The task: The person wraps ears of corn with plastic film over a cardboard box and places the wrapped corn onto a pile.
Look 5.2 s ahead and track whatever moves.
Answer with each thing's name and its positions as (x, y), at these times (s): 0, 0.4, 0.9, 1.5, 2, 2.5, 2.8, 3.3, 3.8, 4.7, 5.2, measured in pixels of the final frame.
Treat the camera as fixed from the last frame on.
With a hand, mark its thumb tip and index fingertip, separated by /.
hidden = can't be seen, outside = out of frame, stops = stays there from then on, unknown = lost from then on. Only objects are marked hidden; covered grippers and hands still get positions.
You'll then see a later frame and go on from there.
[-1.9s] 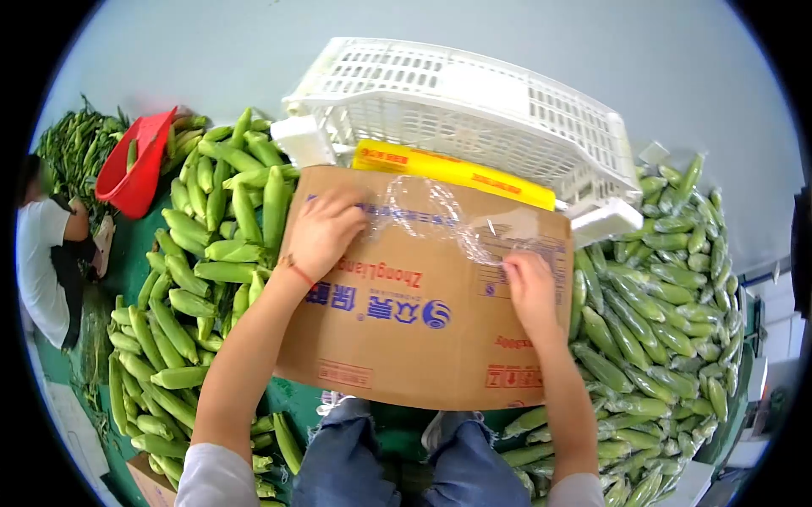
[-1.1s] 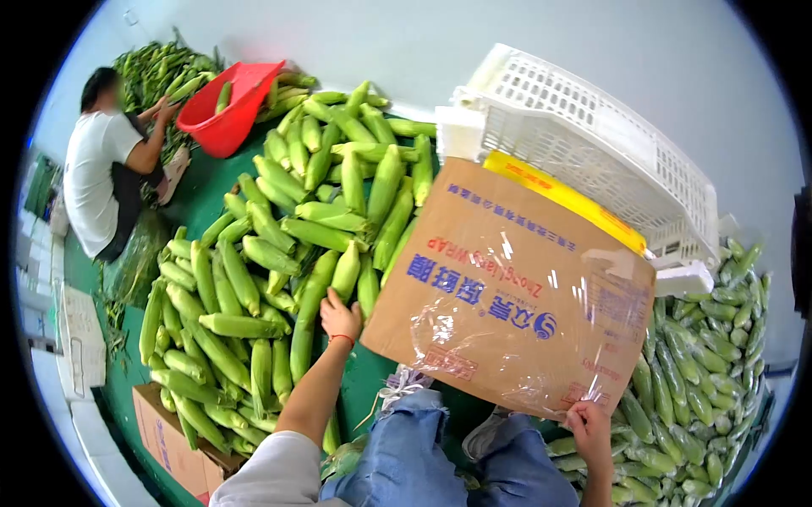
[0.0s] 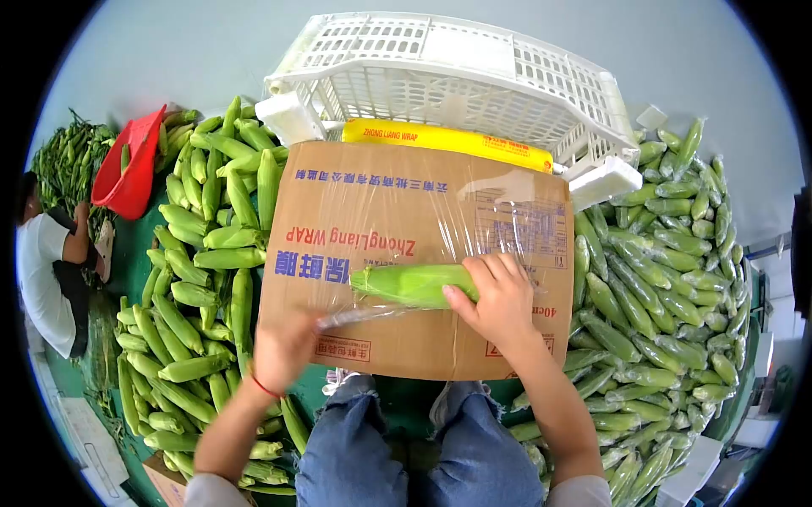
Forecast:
green ear of corn: (425, 284) (442, 314) (427, 355) (424, 333) (399, 308) (449, 342) (426, 320) (536, 355) (716, 336) hidden hidden
left hand: (313, 320)/(323, 311) (420, 326)/(408, 308) (417, 325)/(410, 308) (413, 351)/(401, 285) (406, 217)/(419, 175) (431, 291)/(437, 240) (354, 236)/(376, 239) (417, 366)/(420, 328) (430, 359)/(452, 327) (302, 353)/(303, 347) (250, 329)/(229, 308)
right hand: (448, 290)/(469, 268) (448, 288)/(469, 280) (432, 383)/(441, 355) (434, 355)/(442, 308) (416, 328)/(421, 282) (470, 317)/(427, 366) (476, 369)/(448, 317) (652, 312)/(644, 262) (723, 332)/(714, 325) (539, 347)/(538, 348) (522, 362)/(521, 362)

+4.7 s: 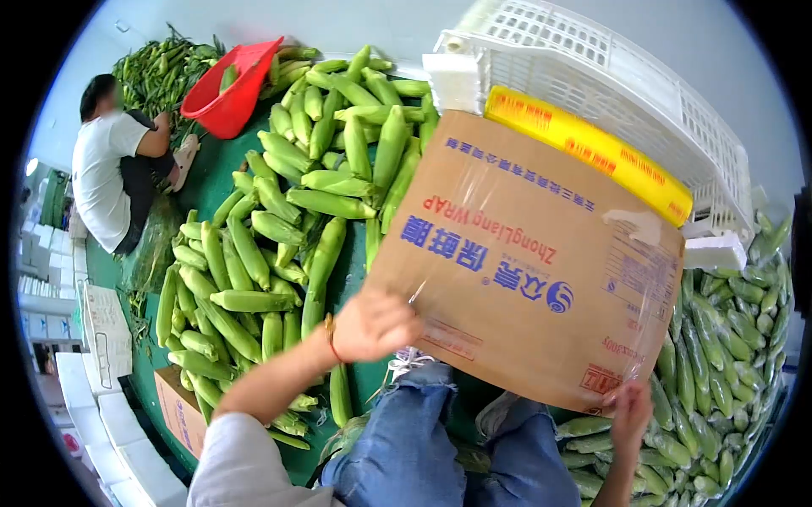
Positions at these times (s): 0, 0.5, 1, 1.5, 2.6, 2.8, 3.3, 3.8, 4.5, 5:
green ear of corn: (327, 251) (329, 247) (563, 355) (562, 308) (535, 274) (509, 417) (604, 345) (621, 367) (731, 460) hidden
left hand: (407, 332)/(413, 328) (328, 280)/(313, 253) (469, 355)/(512, 333) (446, 336)/(448, 323) (546, 222)/(569, 177) (547, 223)/(569, 182) (597, 278)/(606, 219) (514, 323)/(523, 346) (500, 330)/(530, 298) (501, 199)/(514, 176)
right hand: (621, 390)/(620, 390) (599, 398)/(598, 397) (584, 408)/(587, 404) (583, 308)/(596, 302) (542, 306)/(562, 262) (520, 445)/(530, 401) (600, 336)/(550, 377) (698, 339)/(691, 307) (734, 452)/(732, 446) (631, 294)/(639, 280)

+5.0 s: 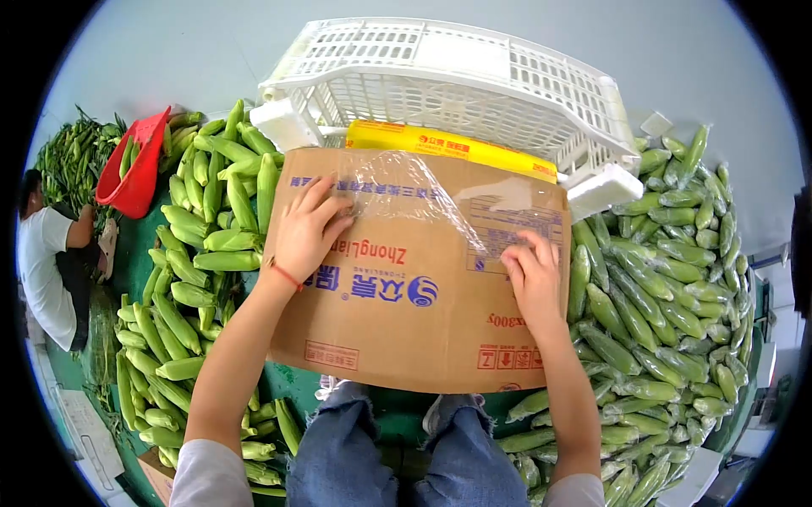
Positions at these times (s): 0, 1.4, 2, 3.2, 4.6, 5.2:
green ear of corn: hidden (430, 332) (401, 298) (459, 371) (638, 362) hidden
left hand: (339, 218)/(343, 193) (382, 351)/(409, 319) (366, 242)/(368, 240) (421, 259)/(423, 211) (464, 401)/(513, 367) (357, 234)/(352, 197)
right hand: (505, 266)/(508, 249) (525, 406)/(524, 407) (431, 299)/(447, 283) (462, 405)/(472, 370) (649, 357)/(631, 349) (536, 296)/(549, 262)

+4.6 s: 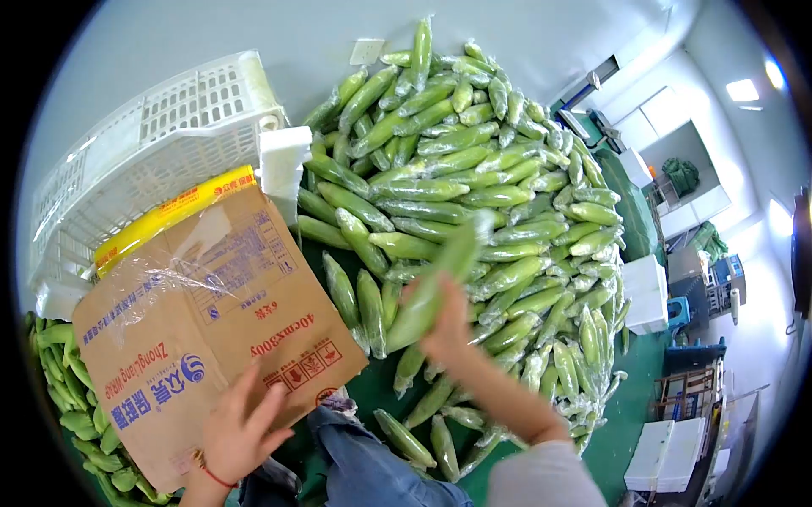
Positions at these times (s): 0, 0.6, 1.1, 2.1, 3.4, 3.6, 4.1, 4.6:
green ear of corn: hidden hidden hidden (111, 477) (191, 412) (154, 366) (245, 439) (172, 416)
yellow roll of plastic film: (174, 214) (174, 214) (153, 218) (173, 212) stops
left hand: (283, 436)/(279, 389) (132, 355)/(109, 329) (139, 453)/(133, 450) outside/(125, 492) (189, 410)/(144, 367) (154, 320)/(129, 275) (136, 331)/(108, 289) (113, 365)/(109, 351)
right hand: (444, 272)/(421, 277) (281, 302)/(261, 269) (295, 333)/(296, 335) (315, 400)/(315, 402) (200, 418)/(185, 385) (183, 378)/(152, 341) (270, 465)/(259, 429) (193, 414)/(189, 426)

